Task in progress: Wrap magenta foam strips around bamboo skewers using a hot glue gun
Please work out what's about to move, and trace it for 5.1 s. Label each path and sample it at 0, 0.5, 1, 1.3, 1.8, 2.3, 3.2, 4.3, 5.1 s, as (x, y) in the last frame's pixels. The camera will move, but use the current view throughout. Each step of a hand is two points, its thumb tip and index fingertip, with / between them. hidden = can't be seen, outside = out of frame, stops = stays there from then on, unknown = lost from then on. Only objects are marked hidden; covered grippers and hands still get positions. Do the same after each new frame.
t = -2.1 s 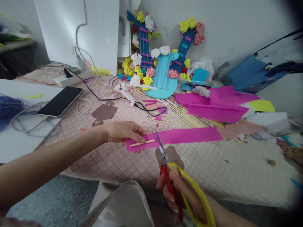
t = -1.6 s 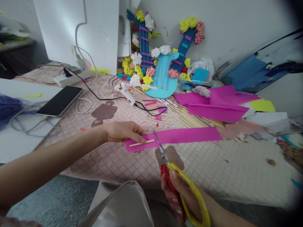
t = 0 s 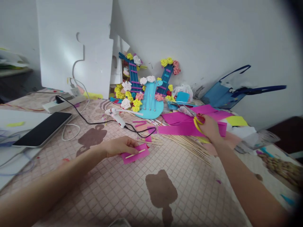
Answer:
red and yellow scissors: (196, 118) (180, 132) stops
long magenta foam strip: (186, 129) (166, 130) stops
small magenta foam piece: (136, 154) (135, 155) (139, 156) (138, 159) (139, 157) (137, 161) (141, 155) stops
short bamboo skewer: (135, 154) (134, 155) (138, 156) (138, 157) (140, 155) (141, 156) (143, 148) (141, 150) (140, 146)
left hand: (140, 154)/(142, 155) (139, 154)/(137, 157) (143, 156)/(140, 157) (137, 145)/(135, 148) (137, 143)/(136, 142) (141, 157)/(141, 156) (140, 147)/(139, 147) (140, 152)/(140, 151) (142, 148)/(139, 147)
right hand: (194, 121)/(196, 118) (181, 134)/(183, 130) (152, 144)/(151, 142) (143, 153)/(148, 151) (145, 150)/(149, 150) (143, 154)/(147, 152) (144, 151)/(147, 153) (144, 151)/(144, 149) (143, 152)/(146, 155)

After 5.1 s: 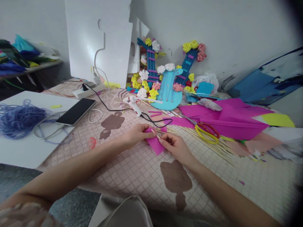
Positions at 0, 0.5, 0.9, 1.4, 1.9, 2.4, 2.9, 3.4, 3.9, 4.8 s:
small magenta foam piece: (156, 144) (153, 143) (136, 142) (119, 140) (120, 141) (116, 141) stops
short bamboo skewer: (156, 134) (155, 135) (141, 140) (125, 138) (126, 139) (121, 138) stops
white hot glue gun: (132, 103) (132, 103) (132, 103) (131, 102) (147, 95) (143, 128) (138, 137) (134, 136) (133, 128) (133, 129)
left hand: (159, 136)/(155, 135) (158, 134)/(153, 135) (144, 135)/(140, 134) (126, 134)/(124, 134) (125, 134)/(127, 132) (116, 135)/(117, 134) (119, 143)/(124, 133) stops
right hand: (159, 140)/(162, 143) (157, 142)/(159, 144) (155, 139)/(156, 143) (133, 111)/(135, 108) (146, 105)/(151, 110) (148, 138)/(146, 136) (143, 146)/(142, 145) (141, 146)/(139, 145) (139, 137)/(139, 137) (138, 137)/(138, 136)

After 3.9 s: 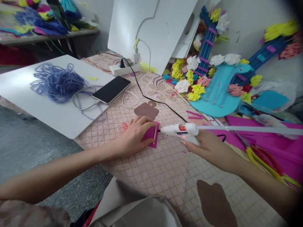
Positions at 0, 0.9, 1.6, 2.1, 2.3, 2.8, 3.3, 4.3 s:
white hot glue gun: (184, 131) (184, 132) (184, 145) (198, 129) (205, 123) (209, 119) (213, 119) (210, 107)
right hand: (182, 141)/(178, 140) (182, 142)/(178, 139) (185, 156)/(182, 158) (197, 144)/(205, 150) (200, 135)/(212, 146) (203, 129)/(212, 140) (205, 129)/(214, 140) (201, 115)/(206, 124)

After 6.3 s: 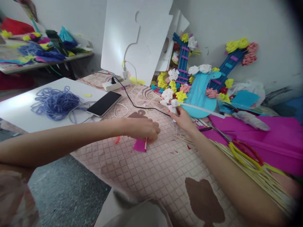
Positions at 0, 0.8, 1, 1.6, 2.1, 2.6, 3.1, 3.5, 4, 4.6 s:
small magenta foam piece: (140, 145) (144, 147) (150, 143) (164, 146) (162, 147) (166, 163) (167, 159) (181, 155) stops
short bamboo skewer: (146, 144) (150, 143) (155, 137) (162, 140) (160, 140) (164, 156) (166, 151) (184, 147) stops
white hot glue gun: (172, 105) (169, 104) (168, 105) (168, 106) (168, 104) (158, 115) (162, 117) stops
left hand: (149, 141)/(147, 144) (151, 139)/(149, 144) (152, 137)/(155, 139) (164, 142)/(166, 142) (163, 143)/(164, 142) (167, 158)/(169, 157) (169, 155)/(170, 154) (181, 149)/(183, 149) (188, 144)/(181, 149) (181, 150)/(179, 149)
right hand: (170, 112)/(170, 109) (169, 112)/(168, 108) (168, 113)/(168, 107) (168, 114)/(168, 108) (169, 112)/(168, 109) (162, 124)/(162, 118) (179, 131)/(176, 125) (189, 149)/(189, 146) (191, 148)/(192, 149) (190, 149)/(191, 148)

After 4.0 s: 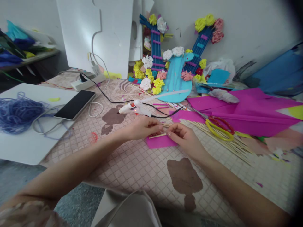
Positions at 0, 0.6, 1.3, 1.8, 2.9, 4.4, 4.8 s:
small magenta foam piece: (160, 141) (160, 141) (160, 140) (160, 137) (159, 134) (161, 130) (162, 129)
left hand: (164, 130)/(160, 135) (159, 136)/(159, 136) (160, 134)/(157, 136) (159, 135)/(160, 133) (160, 130)/(159, 133) stops
right hand: (167, 133)/(169, 133) (167, 134)/(169, 133) (166, 133)/(167, 133) (166, 132)/(166, 131) (166, 130)/(167, 130) (168, 128)/(169, 126) (169, 126)/(170, 126)

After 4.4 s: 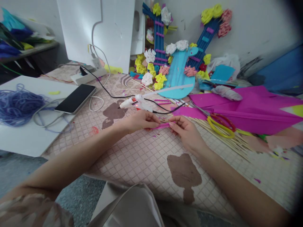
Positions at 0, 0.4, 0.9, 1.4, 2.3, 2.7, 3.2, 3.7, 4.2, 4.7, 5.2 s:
small magenta foam piece: (162, 126) (163, 125) (164, 124) (161, 127) (164, 127) (159, 136) (161, 132) (160, 131) (161, 135) (159, 135) (162, 129)
left hand: (159, 126)/(160, 125) (158, 126)/(161, 126) (162, 126)/(163, 127) (164, 125)/(161, 130) (167, 125)/(163, 128) (169, 129)/(164, 129) (168, 123)/(163, 126) (169, 127)/(164, 127) (170, 132)/(165, 127) (166, 130)/(165, 126) (168, 122)/(163, 121)
right hand: (169, 123)/(170, 121) (170, 122)/(171, 122) (167, 125)/(168, 126) (167, 122)/(170, 126) (166, 124)/(169, 129) (159, 133)/(163, 135) (158, 131)/(162, 135) (165, 124)/(166, 131) (166, 124)/(167, 129) (166, 123)/(169, 129) (164, 125)/(166, 129)

